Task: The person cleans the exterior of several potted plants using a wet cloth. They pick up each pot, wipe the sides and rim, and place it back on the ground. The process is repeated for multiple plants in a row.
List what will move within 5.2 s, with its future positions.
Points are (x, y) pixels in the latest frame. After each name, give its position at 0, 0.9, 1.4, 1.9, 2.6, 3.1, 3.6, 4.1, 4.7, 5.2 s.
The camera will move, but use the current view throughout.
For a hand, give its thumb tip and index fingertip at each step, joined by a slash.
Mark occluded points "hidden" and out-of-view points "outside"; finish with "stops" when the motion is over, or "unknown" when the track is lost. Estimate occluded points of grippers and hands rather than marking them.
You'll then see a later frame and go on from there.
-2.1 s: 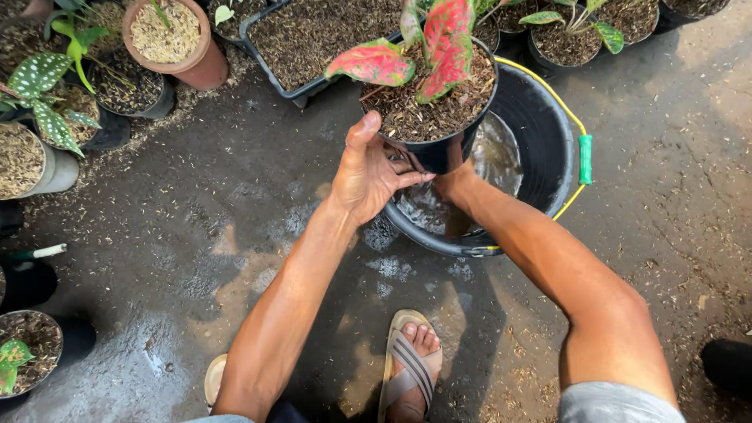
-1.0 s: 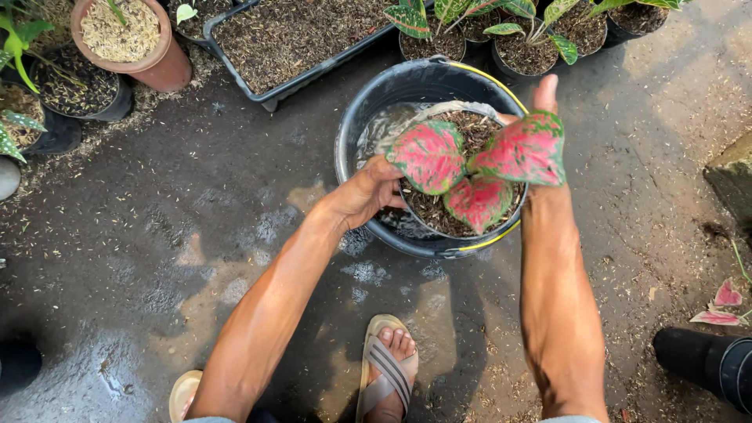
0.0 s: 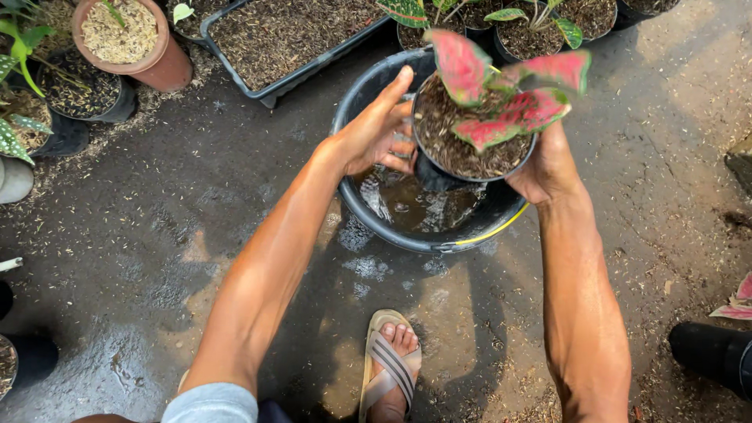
black pot with pink-leaved plant: (474, 129) (446, 87) (379, 66) (374, 64) (406, 111) (414, 125) (401, 131) (464, 175) (453, 106) (313, 43)
grey wet cloth: hidden (429, 187) (437, 190) (442, 128) (476, 107) hidden hidden hidden (398, 182) (398, 182)
left hand: (413, 102)/(426, 106) (400, 117)/(400, 92) (330, 90)/(380, 89) (334, 98)/(369, 93) (352, 136)/(398, 119) (342, 132)/(401, 123) (330, 131)/(386, 113) (396, 146)/(434, 135) (380, 93)/(426, 100) (266, 78)/(286, 22)
right hand: (551, 92)/(490, 90) (513, 114)/(481, 100) (423, 204)/(428, 187) (429, 177)/(434, 139) (502, 103)/(474, 77) (433, 119)/(429, 98) (465, 143)/(459, 148) (601, 74)/(485, 63) (595, 117)/(536, 119) (535, 40)/(506, 81)

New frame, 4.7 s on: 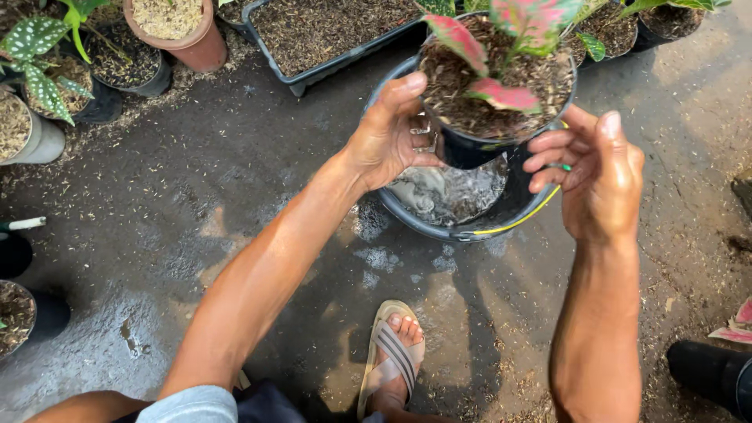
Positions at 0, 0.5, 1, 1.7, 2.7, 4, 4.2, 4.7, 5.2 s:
black pot with pink-leaved plant: (495, 85) (374, 17) (46, 214) outside outside hidden hidden hidden hidden
black bucket with yellow handle: (461, 147) (461, 147) (461, 147) (461, 147) (461, 147) (560, 160) (622, 161) (644, 160) (644, 160)
left hand: (414, 81)/(453, 96) (317, 52)/(330, 9) (204, 292)/(228, 277) (178, 318)/(206, 293) (345, 188)/(348, 182) (472, 152)/(475, 122) (537, 150)/(541, 123) (481, 106)/(474, 109) (432, 64)/(424, 72)
right hand: (614, 121)/(556, 122) (562, 45)/(530, 83) (209, 164)/(212, 172) (110, 184)/(115, 191) (490, 174)/(499, 166) (632, 206)/(638, 187) (687, 216)/(695, 197) (747, 239)/(751, 236) outside

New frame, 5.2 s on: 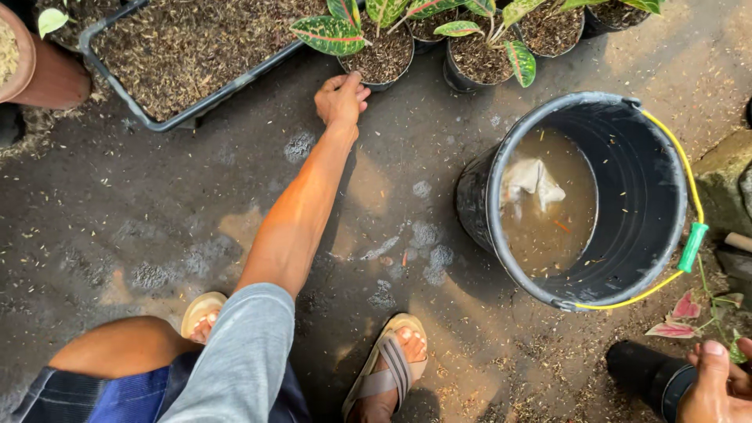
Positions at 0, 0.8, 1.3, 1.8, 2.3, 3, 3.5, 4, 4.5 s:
grey wet cloth: (530, 183) (530, 183) (530, 183) (543, 181) (609, 228) (690, 194) (631, 238) (636, 225) (672, 231)
black pot with long green red-veined leaves: (376, 53) (372, 108) (357, 108) (377, 95) (580, 135) (614, 176) (605, 153) (594, 180) (609, 191)
left hand: (359, 66)/(353, 72) (344, 112)/(333, 122) (337, 112)/(338, 109) (330, 121)/(347, 100) (509, 132)/(500, 110) (536, 174)/(526, 140) (533, 158)/(529, 128) (525, 164)/(528, 152) (523, 169)/(526, 144)
right hand: (711, 357)/(730, 350) (675, 332)/(702, 325) (574, 237)/(586, 214) (547, 186)/(554, 175) (619, 223)/(628, 182) (688, 203)/(661, 131) (534, 227)/(590, 193) (711, 172)/(610, 113) (646, 237)/(633, 171)

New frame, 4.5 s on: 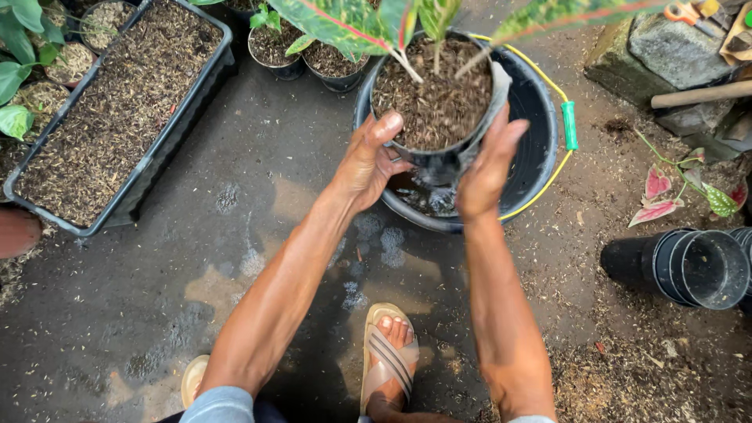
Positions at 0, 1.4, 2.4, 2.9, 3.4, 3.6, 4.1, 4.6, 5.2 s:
grey wet cloth: (491, 106) (504, 55) (472, 159) (494, 68) hidden hidden hidden hidden (462, 178)
black pot with long green red-veined leaves: (432, 100) (446, 94) (431, 88) (443, 107) (460, 121) (456, 127) (472, 96) (463, 106) (467, 110)
left hand: (391, 121)/(405, 102) (408, 129)/(419, 109) (386, 121)/(397, 100) (392, 134)/(419, 130) (392, 113)/(421, 113) (393, 104)/(418, 114) (460, 168)/(463, 152) (470, 154)/(471, 146) (428, 120)/(417, 110)
right hand: (514, 126)/(492, 79) (564, 75)/(498, 50) (534, 104)/(503, 95) (584, 66)/(484, 44) (561, 87)/(492, 62) (520, 113)/(487, 84) (519, 123)/(512, 94) (508, 134)/(505, 108) (510, 135)/(506, 103)

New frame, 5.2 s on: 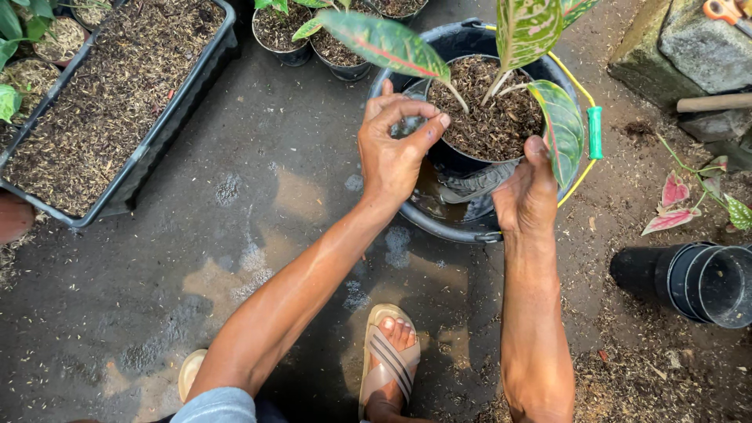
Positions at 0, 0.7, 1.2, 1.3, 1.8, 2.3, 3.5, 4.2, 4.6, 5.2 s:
grey wet cloth: (476, 186) (483, 152) (452, 174) (474, 172) (504, 112) (545, 74) (546, 95) (531, 153) (522, 186) (574, 123)
black pot with long green red-veined leaves: (484, 112) (462, 66) (443, 44) (436, 38) (454, 64) (474, 109) (480, 137) (519, 119) (515, 109) (501, 103)
left hand: (442, 120)/(431, 109) (424, 103)/(418, 80) (408, 78)/(412, 72) (404, 77)/(411, 74) (430, 105)/(434, 87) (430, 137)/(442, 123) (422, 118)/(442, 121) (433, 98)/(424, 107) (435, 160)/(435, 143) (458, 124)/(449, 105)
right hand: (529, 141)/(526, 105) (530, 112)/(510, 89) (452, 177)/(455, 171) (485, 147)/(481, 151) (469, 150)/(505, 94) (589, 54)/(515, 38) (594, 84)/(537, 80) (591, 114)/(562, 97) (589, 118)/(559, 96) (588, 142)/(553, 92)

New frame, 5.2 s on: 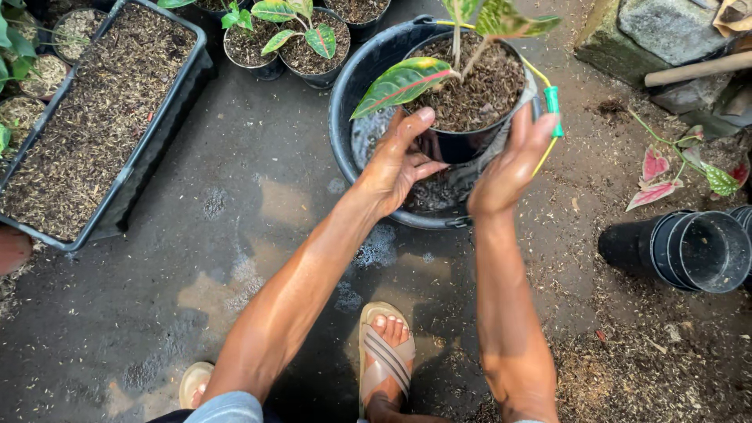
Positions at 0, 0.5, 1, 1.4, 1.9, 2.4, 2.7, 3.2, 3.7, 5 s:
grey wet cloth: (523, 100) (467, 135) (525, 75) (485, 142) (457, 190) (428, 171) stops
black pot with long green red-veined leaves: (463, 92) (457, 61) (459, 107) (466, 125) (438, 55) (470, 76) (483, 109) (472, 66) (258, 80) (263, 105)
left hand: (423, 116)/(418, 101) (418, 105)/(438, 106) (408, 144)/(430, 119) (401, 130)/(427, 119) (365, 76)/(408, 82) (404, 109)/(436, 109) (408, 130)/(435, 120) (379, 87)/(409, 79) (117, 111)/(158, 69) (250, 249)/(265, 243)
right hand: (546, 119)/(512, 76) (414, 186)/(458, 127) (598, 89)/(518, 52) (490, 86)/(475, 80) (438, 150)/(417, 143) (555, 115)/(549, 45) (608, 29)/outside (601, 58)/(550, 90) (329, 66)/(319, 87) (288, 80)/(297, 90)

